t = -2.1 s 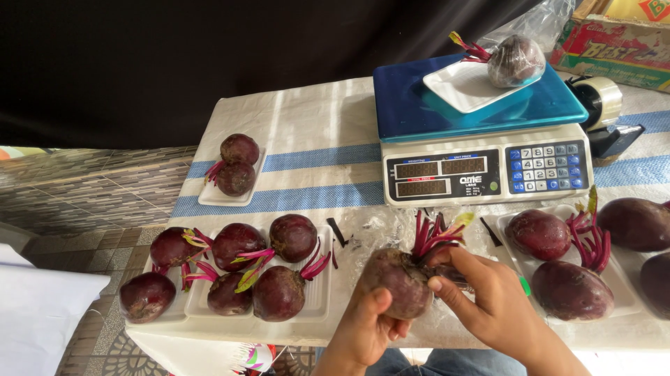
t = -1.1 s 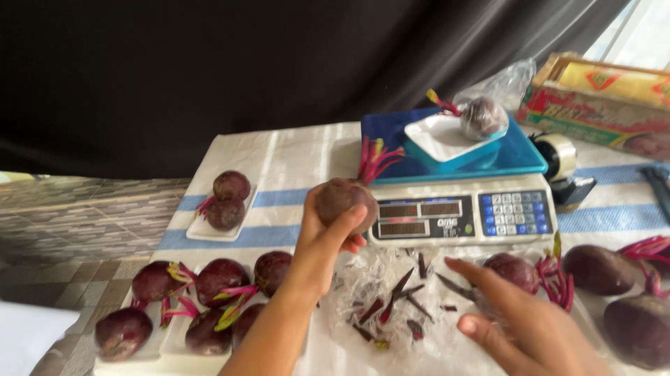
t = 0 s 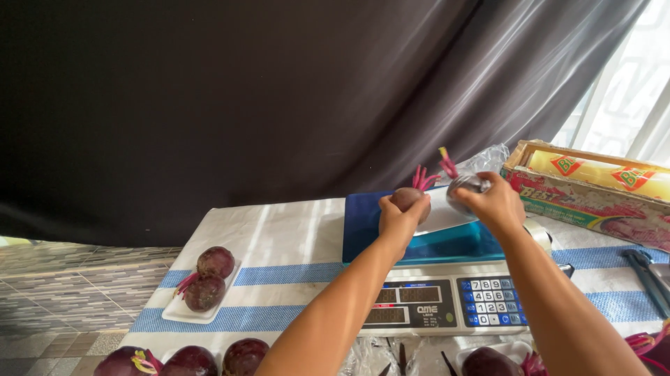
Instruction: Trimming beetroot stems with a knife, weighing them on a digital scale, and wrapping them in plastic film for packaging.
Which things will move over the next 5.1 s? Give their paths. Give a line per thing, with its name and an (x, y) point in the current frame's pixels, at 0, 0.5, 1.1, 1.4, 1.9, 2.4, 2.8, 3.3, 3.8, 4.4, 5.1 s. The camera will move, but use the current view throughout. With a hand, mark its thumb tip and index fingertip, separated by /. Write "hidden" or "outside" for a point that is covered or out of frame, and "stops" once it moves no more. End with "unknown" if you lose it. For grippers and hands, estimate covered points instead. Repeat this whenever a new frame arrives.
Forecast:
larger beetroot with yellow-tipped stems: (467, 194) (508, 162) (484, 208) (404, 282) outside outside outside outside outside outside outside
green and clear utility knife: hidden (537, 192) (519, 245) (455, 295) outside outside outside outside outside outside outside
piece of clear plastic film: (467, 196) (512, 163) (486, 212) (405, 286) outside outside outside outside outside outside outside
left hand: (430, 197)/(396, 198) (438, 222)/(408, 187) (425, 210)/(397, 182) (368, 292)/(411, 256) outside outside outside outside outside outside outside
right hand: (454, 190)/(478, 178) (527, 149)/(516, 160) (520, 203)/(485, 193) (427, 287)/(412, 249) outside outside outside outside outside outside outside

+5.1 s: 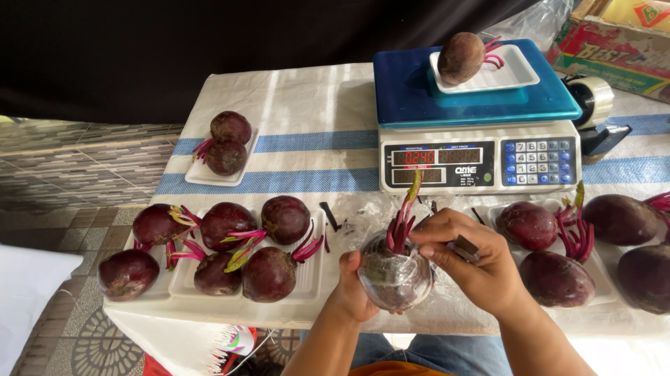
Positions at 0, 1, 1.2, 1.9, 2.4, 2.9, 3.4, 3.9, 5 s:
larger beetroot with yellow-tipped stems: (396, 273) (397, 257) (396, 256) (380, 230) (382, 242) (379, 244) (402, 265) (409, 283) (421, 263)
green and clear utility knife: (463, 249) (462, 255) (470, 253) (479, 248) (459, 268) (458, 261) (466, 250) (474, 256) (457, 230)
piece of clear plastic film: (397, 276) (402, 260) (401, 259) (381, 228) (386, 241) (382, 248) (402, 265) (411, 281) (428, 255)
left hand: (355, 252)/(415, 252) (380, 247)/(415, 249) (370, 242)/(414, 254) (347, 229)/(401, 216) (356, 246)/(394, 232) (394, 283)/(365, 211) (412, 313)/(398, 229) (415, 324)/(408, 255) (425, 281)/(420, 231)
right hand: (422, 250)/(413, 242) (422, 264)/(451, 269) (440, 263)/(462, 269) (482, 227)/(459, 210) (424, 254)/(422, 234) (420, 266)/(415, 234) (444, 254)/(433, 248) (443, 259)/(426, 243) (450, 228)/(437, 237)

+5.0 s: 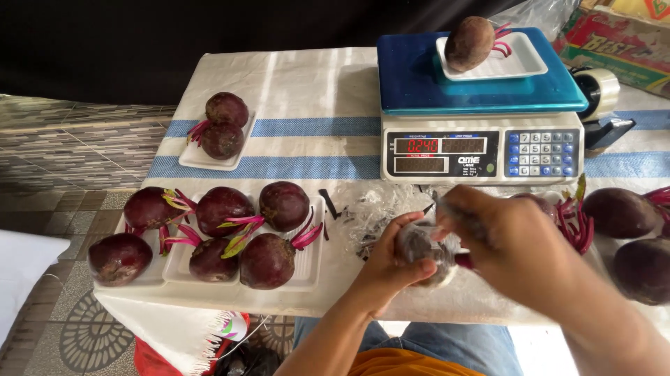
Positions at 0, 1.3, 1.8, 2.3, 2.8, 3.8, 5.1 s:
larger beetroot with yellow-tipped stems: (424, 254) (360, 208) (383, 219) (370, 220) (342, 225) (392, 216) (419, 264)
green and clear utility knife: (463, 221) (440, 259) (464, 255) (485, 248) (446, 249) (475, 252) (515, 214)
piece of clear plastic film: (431, 245) (360, 214) (387, 226) (371, 220) (372, 222) (409, 213) (438, 212)
left hand: (428, 272)/(423, 222) (320, 212)/(366, 185) (358, 218)/(384, 192) (362, 246)/(353, 193) (324, 241)/(336, 204) (352, 213)/(399, 199) (415, 302)/(423, 227)
right hand: (456, 219)/(443, 228) (417, 258)/(415, 245) (438, 246)/(454, 268) (442, 245)/(462, 238) (421, 243)/(427, 248) (475, 218)/(478, 236) (478, 195)/(494, 208)

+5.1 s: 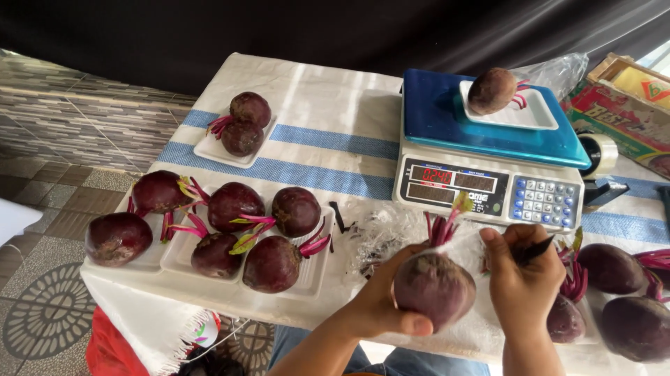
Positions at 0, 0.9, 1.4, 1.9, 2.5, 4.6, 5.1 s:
larger beetroot with yellow-tipped stems: (433, 289) (363, 235) (374, 230) (376, 239) (363, 238) (542, 98) (543, 100)
green and clear utility knife: (523, 256) (584, 269) (503, 280) (503, 268) (457, 239) (434, 252) (434, 252)
piece of clear plastic film: (461, 242) (528, 229) (437, 229) (437, 229) (437, 229) hidden hidden
left hand: (429, 325)/(439, 254) (337, 231)/(373, 217) (346, 240)/(362, 209) (401, 270)/(343, 215) (386, 270)/(329, 214) (364, 305)/(367, 294) (382, 298)/(383, 299)
right hand: (490, 233)/(504, 247) (573, 204)/(581, 207) (452, 240)/(458, 215) (467, 235)/(471, 208) (434, 242)/(475, 196) (559, 128)/(544, 66) (575, 117)/(589, 61)

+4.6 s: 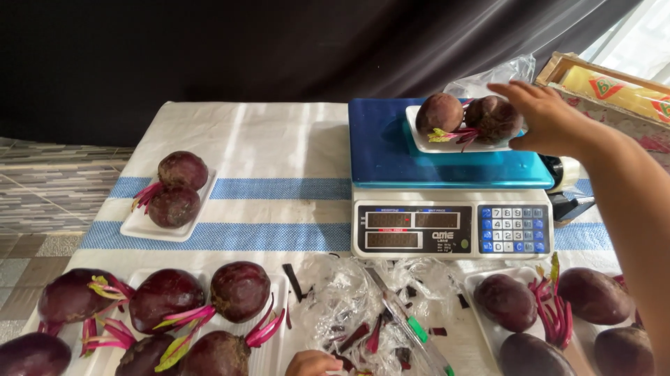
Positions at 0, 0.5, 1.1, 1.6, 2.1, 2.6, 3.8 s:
smaller beetroot with pink stems: (440, 115) (440, 115) (441, 115) (409, 114) (253, 211) hidden (237, 211)
larger beetroot with yellow-tipped stems: (493, 119) (494, 121) (494, 121) (452, 109) (275, 175) (260, 174) (260, 174)
white foam tray: (463, 132) (463, 132) (471, 137) (431, 133) (251, 206) (221, 204) (221, 204)
digital scale with blue platform: (450, 180) (450, 180) (450, 180) (450, 180) (450, 180) (450, 180) (373, 152)
left hand: outside/(340, 366) outside (436, 100)/(396, 117) (414, 92)/(386, 118) (245, 191)/(200, 206) (275, 217)/(237, 179) (289, 200)/(286, 190)
right hand: (517, 147)/(489, 83) (531, 138)/(533, 75) (506, 100)/(524, 109) (455, 89)/(474, 88) (261, 169)/(278, 152) (346, 158)/(341, 125) (475, 198)/(455, 192)

